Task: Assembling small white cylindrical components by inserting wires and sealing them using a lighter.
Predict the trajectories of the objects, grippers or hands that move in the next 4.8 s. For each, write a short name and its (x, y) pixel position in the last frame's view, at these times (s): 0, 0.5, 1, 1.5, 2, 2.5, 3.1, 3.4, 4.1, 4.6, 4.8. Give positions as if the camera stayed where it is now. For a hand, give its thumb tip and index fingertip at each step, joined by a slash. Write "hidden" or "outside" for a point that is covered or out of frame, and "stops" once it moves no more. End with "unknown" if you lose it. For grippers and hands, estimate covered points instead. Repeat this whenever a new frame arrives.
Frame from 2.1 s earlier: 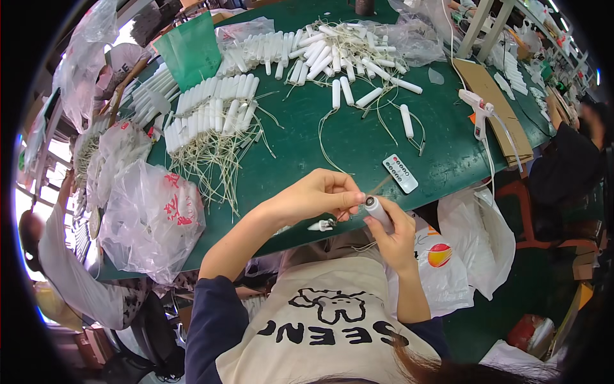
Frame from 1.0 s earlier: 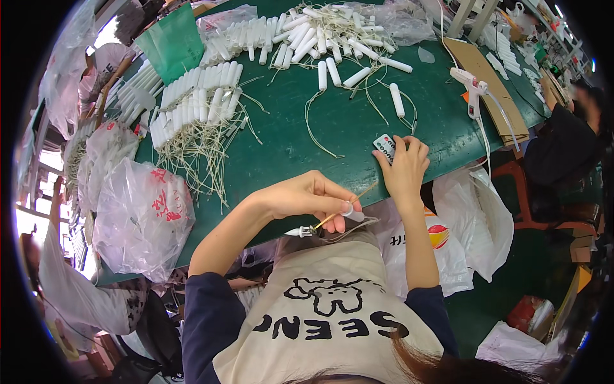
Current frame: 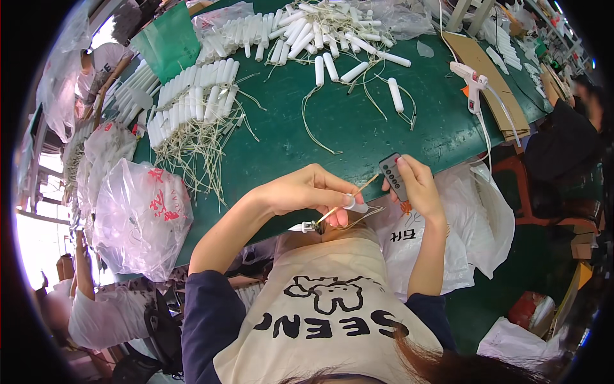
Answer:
small remote control: (394, 177) (391, 188) (385, 134) (387, 145) stops
thin stick with flame-shaped bulb: (333, 211) (334, 214) (328, 210) (326, 197) (329, 160) (289, 164) stops
white cylindrical tube with wire: (356, 204) (356, 208) (352, 204) (349, 191) (394, 187) (360, 180) (353, 184) (346, 183) (342, 166) (172, 50) (181, 46)
yellow and black battery: hidden hidden hidden hidden (383, 181) (363, 178) (340, 175) (333, 173) (313, 167) hidden hidden
left hand: (351, 201)/(358, 205) (351, 205)/(359, 209) (346, 199)/(353, 203) (343, 184)/(351, 189) (322, 166)/(322, 163) (337, 139)/(347, 159) (348, 153)/(342, 184) (347, 154)/(342, 189) (340, 184)/(340, 171) (173, 45)/(174, 64) (186, 50)/(177, 65)
right hand: (396, 162)/(390, 171) (389, 174)/(388, 190) (385, 129)/(392, 131) (370, 156)/(372, 139) (384, 197)/(388, 181) (368, 188)/(366, 170) (370, 190)/(359, 174) (355, 189)/(342, 172) (319, 200)/(342, 154) (369, 160)/(373, 135) (371, 157)/(372, 139)

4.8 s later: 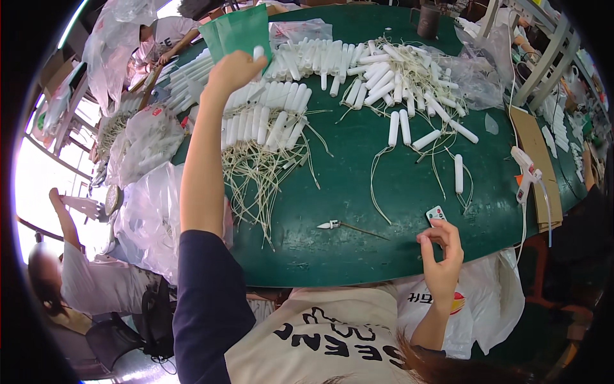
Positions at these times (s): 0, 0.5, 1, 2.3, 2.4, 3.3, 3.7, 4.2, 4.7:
white cylindrical tube with wire: (459, 174) (459, 174) (459, 174) (527, 279) (509, 322) (392, 275) stops
yellow and black battery: hidden hidden hidden (356, 223) (354, 238) (370, 252) (375, 256) (382, 267) (383, 272)
left hand: (264, 63)/(250, 74) (272, 88)/(254, 87) (265, 90)/(252, 86) (352, 229)/(360, 201) (353, 235)/(358, 214) (382, 253)/(373, 248) (389, 261)/(376, 247) (390, 255)/(387, 219) (386, 255)/(400, 242)
right hand: (425, 239)/(432, 223) (429, 235)/(430, 227) (439, 231)/(441, 226) (526, 290)/(513, 266) (506, 328)/(491, 311) (398, 284)/(391, 269) (392, 286)/(387, 270) (400, 283)/(389, 269) (398, 283)/(386, 270)

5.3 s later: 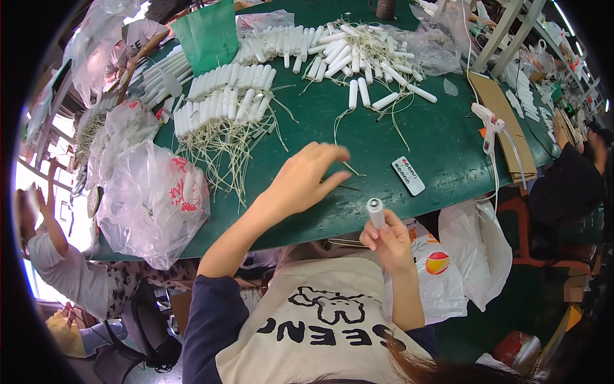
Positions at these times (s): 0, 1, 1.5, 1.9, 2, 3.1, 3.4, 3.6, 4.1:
small remote control: (408, 176) (408, 176) (406, 173) (407, 174) (408, 176) (383, 221) (385, 214) (392, 184) (395, 170)
thin stick with flame-shaped bulb: (346, 187) (341, 220) (332, 237) (309, 267) (295, 274) (295, 277) (293, 277) (292, 276) (307, 248)
white cylindrical tube with wire: (377, 214) (372, 220) (359, 237) (321, 268) (314, 273) (308, 275) (308, 276) (307, 274) (332, 249)
left hand: (344, 177)/(345, 158) (364, 206)/(368, 204) (351, 233)/(359, 236) (320, 270)/(329, 273) (312, 277)/(321, 279) (305, 278)/(314, 279) (305, 277)/(313, 280) (304, 276)/(312, 280) (321, 248)/(328, 252)
right hand: (382, 226)/(368, 215) (379, 229)/(368, 214) (404, 181)/(409, 174) (403, 180)/(419, 169) (404, 180)/(419, 171) (381, 219)/(384, 229) (383, 212)/(390, 225) (390, 178)/(394, 190) (395, 162)/(403, 160)

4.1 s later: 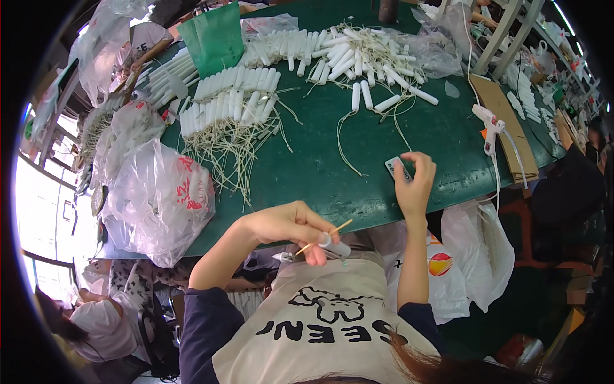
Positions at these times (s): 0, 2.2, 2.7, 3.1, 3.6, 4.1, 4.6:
thin stick with flame-shaped bulb: (311, 245) (307, 189) stops
white cylindrical tube with wire: (335, 246) (368, 214) (368, 203) (358, 197) (240, 52) hidden hidden
yellow and black battery: hidden hidden (348, 198) (333, 191) (233, 46) hidden hidden
left hand: (324, 245)/(331, 249) (360, 192)/(355, 215) (353, 187)/(347, 209) (351, 200)/(355, 192) (249, 47)/(230, 61) (254, 75)/(237, 74) (245, 82)/(231, 75)
right hand: (397, 162)/(405, 160) (378, 226)/(361, 207) (390, 213)/(382, 196) (351, 214)/(358, 199) (377, 201)/(376, 196) stops

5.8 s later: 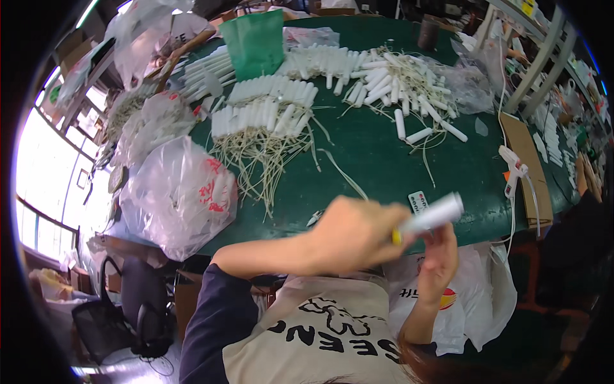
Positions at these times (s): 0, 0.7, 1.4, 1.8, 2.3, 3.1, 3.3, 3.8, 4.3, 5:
small remote control: (419, 204) (419, 204) (419, 204) (419, 204) (419, 204) (419, 204) (419, 204) (417, 203) (423, 219) (408, 238)
thin stick with flame-shaped bulb: (318, 215) hidden hidden hidden hidden (359, 245) (353, 249) (342, 259) stops
white cylindrical tube with wire: (434, 214) (376, 260) (374, 253) (376, 257) (378, 245) (383, 246) (379, 252) (367, 263) stops
yellow and black battery: (396, 236) (364, 246) (358, 235) (364, 233) (370, 231) hidden hidden hidden hidden hidden
left hand: (404, 233)/(402, 211) (355, 227)/(359, 210) (359, 224)/(374, 205) (371, 229)/(381, 207) (347, 200)/(341, 195) (373, 239)/(378, 233) (368, 243)/(379, 246) (356, 258)/(367, 262) stops
right hand: (418, 255)/(424, 222) (369, 266)/(370, 253) (364, 261)/(373, 245) (363, 255)/(371, 241) (372, 249)/(377, 237) (373, 254)/(380, 240) (370, 257)/(376, 245) (410, 206)/(428, 198) (412, 218)/(424, 208) (411, 227)/(406, 242)

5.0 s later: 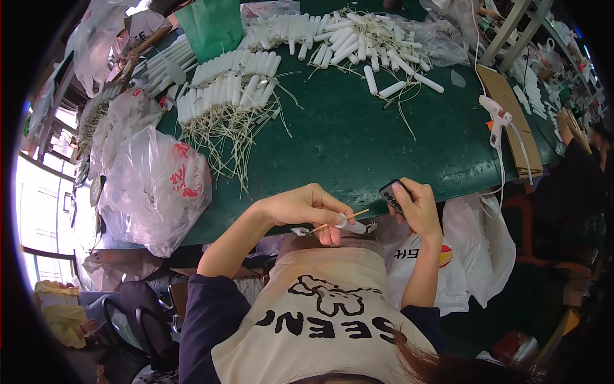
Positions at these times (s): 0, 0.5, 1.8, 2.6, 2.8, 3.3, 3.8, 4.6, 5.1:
small remote control: (394, 196) (394, 187) (396, 163) stops
thin stick with flame-shaped bulb: (327, 226) (327, 225) hidden (321, 166) stops
white cylindrical tube with wire: (351, 225) (349, 226) (385, 195) (369, 206) (378, 202) (389, 174) (318, 114) hidden hidden
yellow and black battery: hidden hidden (376, 181) hidden hidden hidden (300, 107) hidden hidden
left hand: (339, 221)/(351, 224) (339, 222)/(350, 225) (343, 161)/(341, 160) (366, 177)/(354, 205) (364, 163)/(358, 195) (352, 151)/(353, 174) (327, 107)/(319, 116) (262, 57)/(248, 53) (256, 62)/(240, 57)
right hand: (396, 184)/(393, 201) (395, 175)/(393, 192) (380, 206)/(381, 195) (384, 212)/(377, 196) (391, 210)/(387, 193) (395, 187)/(395, 172) (392, 179)/(394, 165) (407, 183)/(406, 182) (404, 186)/(404, 185)

